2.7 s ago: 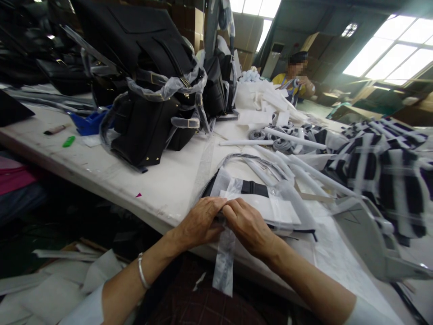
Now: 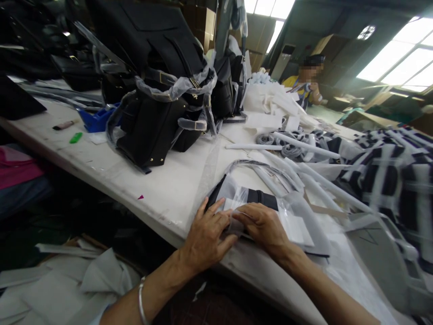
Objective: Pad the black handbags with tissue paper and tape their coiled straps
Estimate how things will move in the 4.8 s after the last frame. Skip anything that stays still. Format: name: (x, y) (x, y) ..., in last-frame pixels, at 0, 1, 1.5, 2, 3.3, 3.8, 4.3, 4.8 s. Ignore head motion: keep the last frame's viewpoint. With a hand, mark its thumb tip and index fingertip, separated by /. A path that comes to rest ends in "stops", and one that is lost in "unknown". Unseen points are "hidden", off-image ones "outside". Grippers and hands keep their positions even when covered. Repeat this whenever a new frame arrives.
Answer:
black handbag wrapped in tissue: (264, 212) (265, 214) (257, 212) (263, 221) stops
translucent tissue strip: (232, 226) (236, 206) (239, 205) (248, 206) (239, 205) (232, 206) (231, 203) (245, 209)
left hand: (232, 233)/(234, 223) (236, 219)/(238, 219) (241, 233)/(247, 221) (243, 234)/(251, 222) (240, 236)/(248, 222) (238, 237)/(246, 223) (235, 234)/(245, 221) unknown
right hand: (236, 213)/(232, 217) (237, 207)/(243, 212) (259, 192)/(259, 193) outside (337, 259)/(343, 265) (239, 211)/(239, 205) (236, 204)/(239, 187) (247, 205)/(250, 198)

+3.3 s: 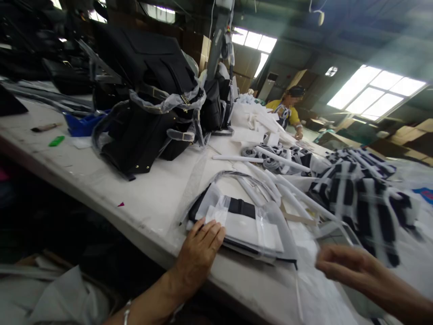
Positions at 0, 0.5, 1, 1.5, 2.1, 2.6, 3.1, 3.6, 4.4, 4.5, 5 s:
translucent tissue strip: (219, 212) (212, 213) (212, 210) (226, 217) hidden hidden (224, 232) stops
hang tag with string: hidden hidden hidden hidden hidden hidden (228, 168) (221, 171) (257, 215) (251, 214) (234, 209)
right hand: (300, 259)/(306, 266) (220, 219)/(221, 213) (218, 212)/(222, 197) (228, 213)/(231, 207) (221, 235)/(217, 221) (222, 233)/(218, 219) (243, 185)/(244, 192) (227, 179)/(225, 177) (251, 169)/(248, 173) (247, 175)/(244, 180) (230, 211)/(224, 208)

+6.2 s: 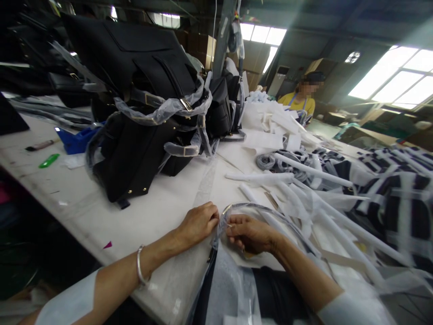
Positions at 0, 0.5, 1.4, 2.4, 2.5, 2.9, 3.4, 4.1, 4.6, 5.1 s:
black handbag wrapped in tissue: (260, 296) (265, 295) (265, 295) (263, 288) (266, 282) (267, 263) (262, 211) (270, 294) (268, 287) (266, 275)
hang tag with string: (230, 233) (231, 233) (215, 232) (179, 230) (181, 229) (188, 222) (195, 216) stops
coiled plastic-wrapped strap: (265, 162) (265, 162) (265, 162) (265, 162) (265, 162) (263, 161) (264, 159) (257, 235) (246, 226) (246, 226)
left hand: (215, 221)/(216, 224) (214, 213)/(209, 218) (214, 224)/(211, 214) (174, 231)/(168, 237) unknown
right hand: (228, 235)/(227, 232) (245, 236)/(238, 240) (214, 216)/(220, 219) (238, 213)/(232, 211) (237, 211)/(233, 206) (268, 166)/(267, 162) (259, 161)/(263, 156) (269, 234)/(263, 224) (258, 209)/(257, 209) (272, 201)/(274, 192)

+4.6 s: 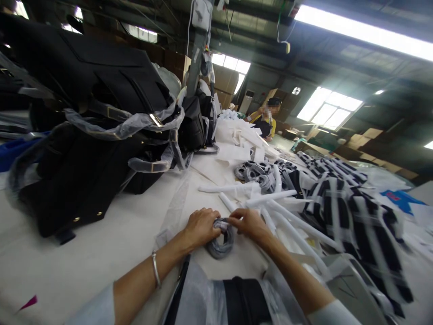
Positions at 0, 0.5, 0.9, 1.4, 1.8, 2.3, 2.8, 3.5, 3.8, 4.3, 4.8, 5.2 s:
black handbag wrapped in tissue: (240, 302) (238, 289) (238, 289) (239, 290) (240, 291) (238, 291) (238, 291) (240, 303) (239, 305) (239, 304) (235, 299) (235, 300)
narrow brown paper strip: hidden (248, 213) (248, 213) (248, 213) (248, 207) (246, 197) (249, 197) (219, 230) (218, 237) (224, 228) (224, 231) (218, 219)
left hand: (220, 227)/(220, 220) (216, 226)/(218, 221) (215, 226)/(218, 221) (216, 226)/(218, 221) (216, 226)/(218, 221) (216, 226)/(218, 221) (216, 226)/(218, 221) (214, 222)/(218, 218) (215, 222)/(219, 218) (221, 223)/(221, 217) (222, 208)/(220, 225) (220, 215)/(216, 219)
right hand: (230, 221)/(230, 221) (244, 210)/(246, 202) (257, 198)/(256, 200) (247, 199)/(245, 198) (248, 216)/(250, 213) (248, 194)/(254, 194) (247, 198)/(250, 199) (231, 240)/(236, 240) (229, 247)/(229, 249) (228, 224)/(223, 226) (227, 226)/(217, 214) (224, 230)/(211, 223)

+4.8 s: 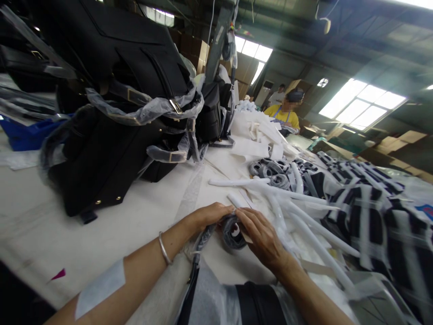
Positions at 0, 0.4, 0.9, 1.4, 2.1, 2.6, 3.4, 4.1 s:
black handbag wrapped in tissue: (250, 305) (250, 307) (250, 306) (253, 309) (254, 311) (255, 313) (255, 316) outside
coiled plastic-wrapped strap: (233, 232) (230, 234) (234, 235) (236, 237) (238, 247) (237, 243) (230, 236) (234, 235)
narrow brown paper strip: (245, 235) (238, 220) (237, 210) (246, 218) (247, 228) (243, 226) (238, 222) (240, 217)
left hand: (239, 208)/(234, 224) (237, 214)/(231, 217) (234, 213)/(231, 216) (239, 222)/(240, 225) (245, 242)/(243, 228) (243, 236)/(240, 225) (237, 221)/(235, 218) (239, 222)/(233, 216)
right hand: (243, 226)/(234, 213) (240, 230)/(228, 222) (240, 220)/(235, 221) (241, 231)/(243, 226) (247, 231)/(252, 231) (249, 226)/(246, 229) (239, 236)/(235, 218) (343, 266)/(329, 253)

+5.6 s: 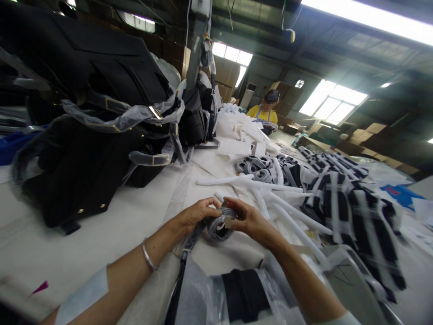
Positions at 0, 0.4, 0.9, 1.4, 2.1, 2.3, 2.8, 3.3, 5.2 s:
narrow brown paper strip: (228, 219) (224, 213) (226, 214) (225, 214) (222, 215) (223, 215) (224, 215) (220, 214) (223, 211)
right hand: (225, 225)/(223, 200) (223, 213)/(224, 213) (226, 213)/(230, 219) (224, 211)/(224, 215) (223, 212)/(223, 206) (223, 210)/(225, 209) (225, 209)/(224, 210) (221, 215)/(223, 214) (397, 320)/(398, 324)

